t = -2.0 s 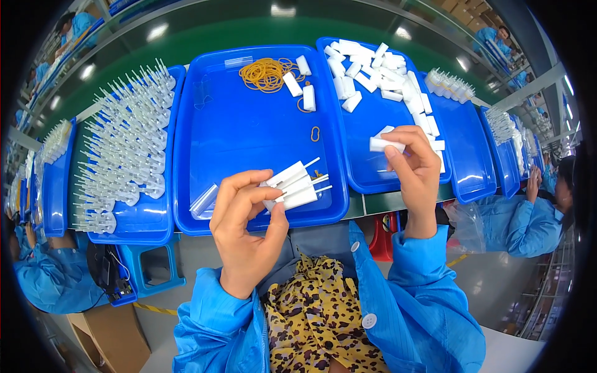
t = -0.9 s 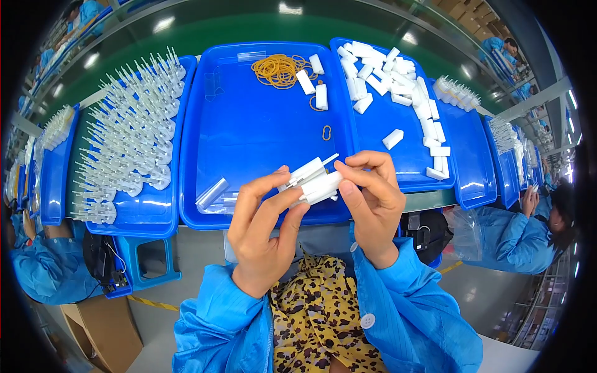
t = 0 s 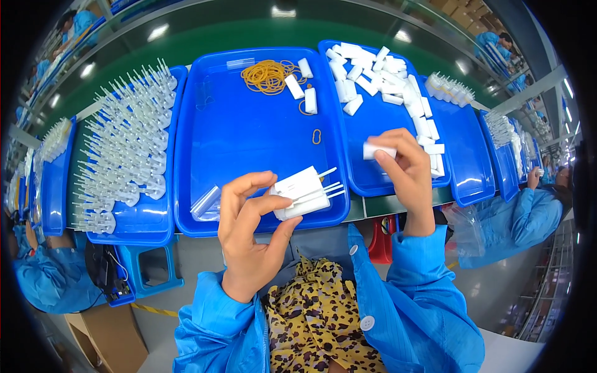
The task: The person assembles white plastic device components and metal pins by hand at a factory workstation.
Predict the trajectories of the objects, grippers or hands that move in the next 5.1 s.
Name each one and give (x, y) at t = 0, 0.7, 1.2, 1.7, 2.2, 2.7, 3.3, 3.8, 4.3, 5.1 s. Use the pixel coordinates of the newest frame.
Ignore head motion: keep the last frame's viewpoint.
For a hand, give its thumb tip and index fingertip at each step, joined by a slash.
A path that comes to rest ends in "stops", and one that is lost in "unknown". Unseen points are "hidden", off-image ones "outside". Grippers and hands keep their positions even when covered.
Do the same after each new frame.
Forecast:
white plastic assembly with pins: (298, 194) (299, 193) (301, 194) (297, 191) (295, 193) (286, 191) (309, 191) (301, 190) (318, 220) (189, 207)
white plastic wedge piece: (379, 151) (364, 179) (354, 174) (334, 187) (332, 187) (326, 190) (314, 198) hidden hidden hidden
left hand: (296, 215)/(288, 202) (293, 220)/(285, 218) (297, 221)/(292, 217) (294, 218)/(290, 213) (291, 216)/(289, 209) (288, 203)/(287, 196) (294, 214)/(294, 180) (292, 213)/(283, 180) (285, 222)/(301, 190) (160, 230)/(172, 181)
right hand: (379, 154)/(374, 141) (382, 165)/(376, 161) (375, 157)/(377, 155) (355, 178)/(362, 174) (348, 180)/(355, 173) (342, 183)/(349, 177) (334, 187)/(343, 188) (321, 203)/(336, 180) (276, 248)/(280, 214) (252, 205)/(240, 175)

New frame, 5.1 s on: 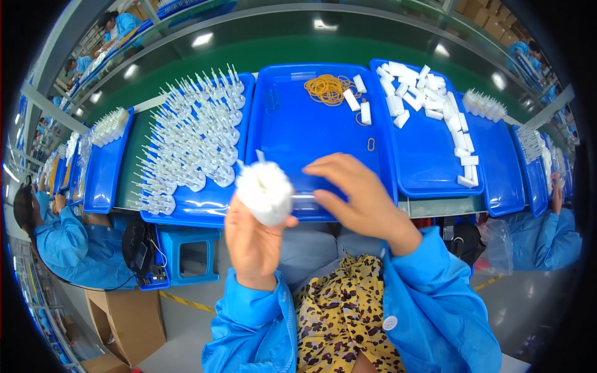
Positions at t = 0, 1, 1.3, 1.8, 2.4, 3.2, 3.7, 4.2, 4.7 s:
white plastic assembly with pins: (265, 191) (323, 190) (333, 193) (319, 191) (323, 197) (327, 202) (327, 203) (323, 209) (325, 210)
clear plastic sleeve: (304, 197) (365, 188) (369, 185) (364, 183) (358, 172) (388, 182) (381, 178) (382, 193) (365, 204)
left hand: (237, 207)/(248, 169) (323, 212)/(308, 185) (334, 215)/(330, 193) (325, 209)/(315, 189) (328, 213)/(314, 196) (337, 216)/(321, 199) (338, 217)/(323, 201) stops
right hand: (318, 196)/(309, 170) (356, 198)/(359, 179) (355, 191)/(356, 181) (362, 188)/(361, 172) (359, 180)/(359, 168) (376, 194)/(383, 175) (392, 183)/(386, 161) (402, 178)/(394, 177) (379, 194)/(376, 191)

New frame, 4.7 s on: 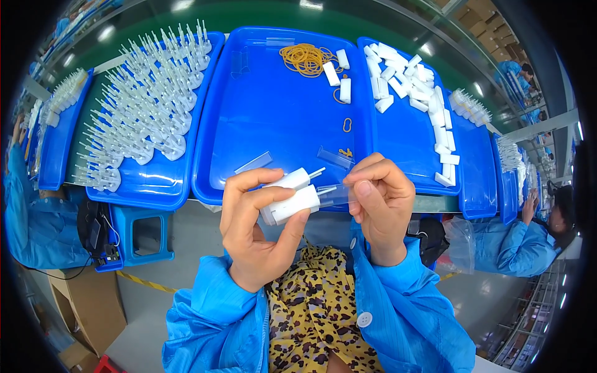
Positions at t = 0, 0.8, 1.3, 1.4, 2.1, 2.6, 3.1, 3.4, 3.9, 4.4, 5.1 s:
white plastic assembly with pins: (290, 197) (300, 195) (315, 187) (316, 189) (318, 189) (260, 173) (262, 179) (270, 181) (277, 188) (278, 189) (284, 191)
clear plastic sleeve: (338, 194) (335, 183) (337, 153) (336, 154) (320, 182) hidden hidden hidden hidden hidden hidden
clear plastic sleeve: (335, 158) (335, 158) hidden hidden hidden (335, 161) (358, 164) (340, 186) (336, 213) (337, 207) (362, 185)
left hand: (305, 209)/(291, 191) (310, 210)/(304, 183) (309, 211)/(282, 153) (311, 214)/(279, 154) (310, 219)/(281, 155) (260, 202)/(261, 168) (268, 205)/(268, 177) (283, 207)/(280, 179) (295, 206)/(288, 175) (297, 204)/(299, 185) (306, 213)/(299, 185)
right hand: (356, 183)/(353, 180) (340, 175)/(335, 166) (302, 214)/(360, 130) (300, 218)/(353, 130) (304, 212)/(333, 165) (341, 169)/(341, 151) (357, 171)/(360, 151) (348, 183)/(345, 167) (338, 207)/(318, 179) (340, 199)/(327, 176) (364, 193)/(367, 165)

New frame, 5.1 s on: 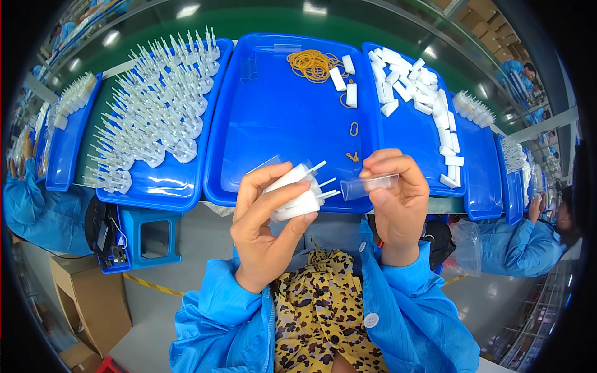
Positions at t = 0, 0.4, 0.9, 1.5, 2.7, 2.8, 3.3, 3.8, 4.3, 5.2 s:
white plastic assembly with pins: (293, 193) (295, 196) (291, 192) (292, 192) (320, 191) (320, 192) (324, 192) (331, 204) (239, 174) (256, 194)
clear plastic sleeve: (368, 186) (353, 192) (345, 193) (341, 185) (346, 165) (347, 168) (331, 190) hidden hidden hidden
clear plastic sleeve: (265, 165) (265, 165) (265, 165) (265, 165) (265, 165) (265, 165) (265, 165) (265, 165) (265, 165) (359, 151)
left hand: (314, 214)/(307, 187) (313, 216)/(309, 190) (310, 210)/(309, 185) (307, 212)/(314, 184) (307, 221)/(288, 171) (307, 220)/(286, 169) (313, 218)/(279, 168) (334, 243)/(323, 163) (237, 214)/(205, 143) (281, 206)/(249, 169)
right hand: (370, 193)/(372, 166) (363, 193)/(359, 157) (343, 202)/(351, 168) (344, 189)/(341, 156) (309, 220)/(351, 144) (309, 217)/(354, 147) (313, 211)/(344, 163) (332, 235)/(338, 167) (311, 193)/(310, 144) (353, 169)/(355, 144)

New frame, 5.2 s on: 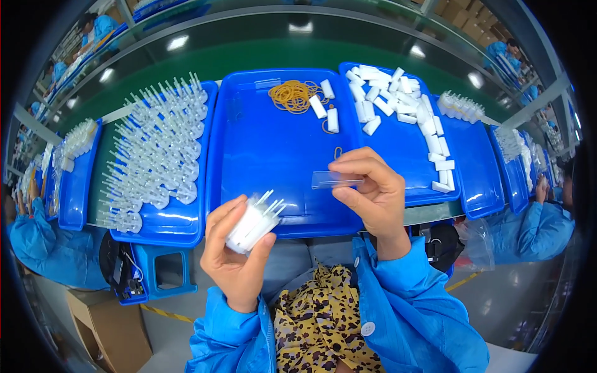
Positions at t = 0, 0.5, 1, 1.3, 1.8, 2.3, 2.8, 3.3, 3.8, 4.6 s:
white plastic assembly with pins: (252, 226) (284, 206) (298, 207) (304, 204) (297, 210) (304, 205) (301, 210) (303, 207) (303, 210) (295, 210)
clear plastic sleeve: (337, 179) (319, 212) (316, 228) (342, 218) (358, 214) (331, 228) (334, 236) (338, 244) (336, 241) (339, 203)
left hand: (275, 234)/(243, 204) (284, 226)/(270, 206) (296, 227)/(283, 206) (310, 225)/(300, 204) (312, 226)/(299, 211) (307, 224)/(306, 213) (312, 225)/(307, 208) (308, 225)/(309, 207) (313, 230)/(311, 210) (307, 226)/(302, 207)
right hand: (337, 193)/(334, 171) (321, 213)/(306, 187) (325, 236)/(305, 213) (344, 228)/(327, 216) (367, 212)/(373, 188) (330, 212)/(334, 199) (332, 221)/(329, 212) (336, 215)/(322, 203) (332, 215)/(327, 208) (352, 201)/(352, 181)

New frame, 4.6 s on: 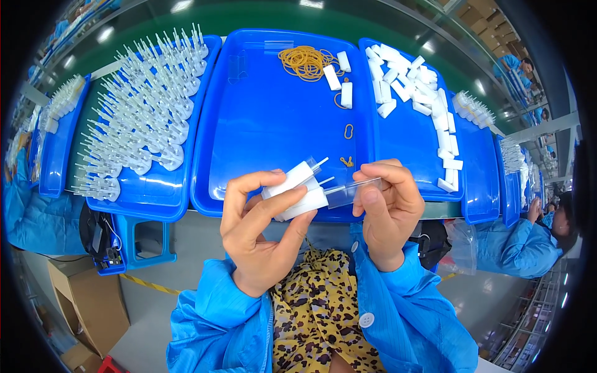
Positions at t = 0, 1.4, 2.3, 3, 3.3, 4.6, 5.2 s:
white plastic assembly with pins: (296, 191) (322, 183) (331, 188) (332, 205) (331, 210) (256, 198) (281, 200)
clear plastic sleeve: (353, 191) (351, 155) (338, 187) hidden hidden hidden hidden
clear plastic sleeve: (237, 66) (237, 66) (237, 66) (237, 66) (237, 66) (281, 102) (376, 218)
left hand: (306, 211)/(305, 189) (307, 211)/(288, 177) (317, 218)/(267, 182) (337, 245)/(318, 162) (334, 249)/(322, 171) (267, 220)/(245, 170) (290, 223)/(272, 194)
right hand: (363, 190)/(365, 167) (308, 211)/(372, 130) (313, 215)/(359, 159) (333, 245)/(343, 160) (334, 243)/(339, 169) (292, 115)/(299, 104) (372, 223)/(376, 175)

